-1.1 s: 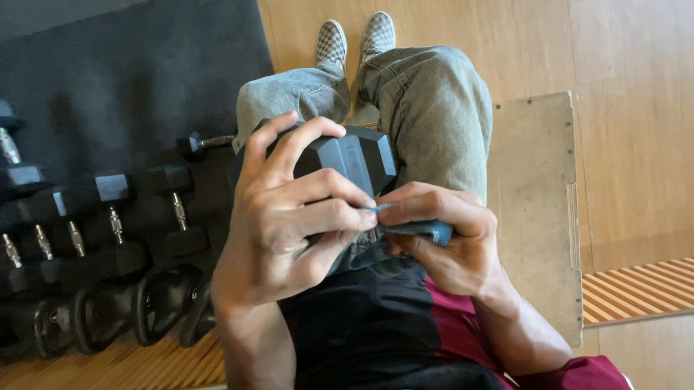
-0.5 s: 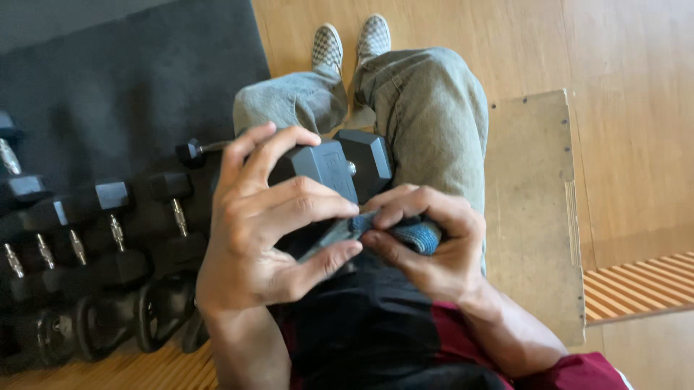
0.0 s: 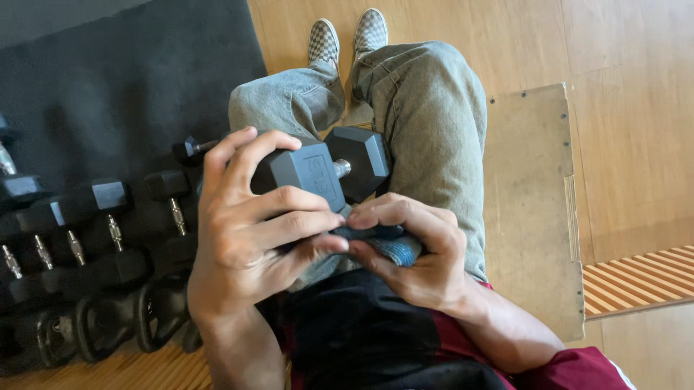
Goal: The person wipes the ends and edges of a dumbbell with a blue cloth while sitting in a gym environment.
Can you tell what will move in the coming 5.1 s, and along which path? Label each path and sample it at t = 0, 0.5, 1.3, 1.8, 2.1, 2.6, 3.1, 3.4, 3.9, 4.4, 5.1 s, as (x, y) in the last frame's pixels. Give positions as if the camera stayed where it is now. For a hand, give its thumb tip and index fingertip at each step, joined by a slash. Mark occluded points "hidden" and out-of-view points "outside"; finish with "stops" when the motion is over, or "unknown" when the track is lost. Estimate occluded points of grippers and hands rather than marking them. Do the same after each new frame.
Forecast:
black hex dumbbell: (320, 175) (338, 165) (370, 154) (350, 164) (342, 164) (346, 162) (337, 164) stops
blue cloth: (386, 243) (417, 235) (417, 174) (396, 183) (387, 171) (389, 185) (376, 189) (376, 161) (377, 164) (379, 170) (379, 163)
left hand: (347, 243)/(338, 221) (377, 219)/(363, 219) (376, 158)/(360, 119) (331, 149)/(325, 118) (320, 149)/(321, 121) (323, 152)/(320, 121) (308, 157)/(309, 130) (306, 160)/(304, 130) (304, 160)/(305, 130) (307, 159)/(307, 128) (313, 158)/(312, 125)
right hand: (345, 246)/(358, 228) (372, 232)/(376, 224) (389, 167)/(388, 165) (363, 181)/(365, 185) (354, 171)/(361, 175) (353, 180)/(358, 183) (342, 183)/(348, 187) (342, 155)/(350, 162) (343, 159)/(351, 167) (350, 157)/(357, 168) (345, 157)/(350, 155)

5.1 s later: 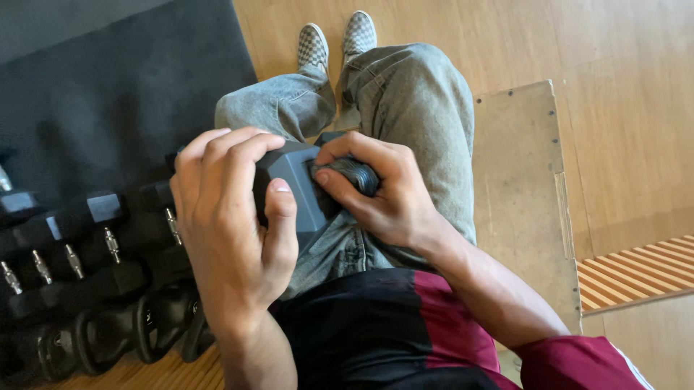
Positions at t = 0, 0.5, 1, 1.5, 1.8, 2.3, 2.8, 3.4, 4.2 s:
black hex dumbbell: (303, 182) (302, 183) (299, 182) (300, 183) (300, 184) (295, 190) (304, 186) (318, 179) (304, 177)
blue cloth: (354, 175) (350, 169) (350, 186) (337, 175) (346, 187) (341, 187) (347, 190) (377, 188) (362, 168)
left hand: (277, 178)/(279, 142) (280, 176)/(282, 141) (278, 180)/(281, 144) (277, 178)/(279, 143) (280, 185)/(282, 150) (276, 197)/(275, 158) (293, 199)/(288, 156) (299, 189)/(301, 148) (295, 174)/(298, 137)
right hand: (318, 171)/(323, 168) (319, 160)/(325, 156) (317, 174)/(317, 174) (312, 165)/(310, 156) (317, 179)/(316, 174) (310, 181)/(312, 178) (321, 179)/(319, 171) (345, 183)/(345, 175) (332, 157)/(335, 153)

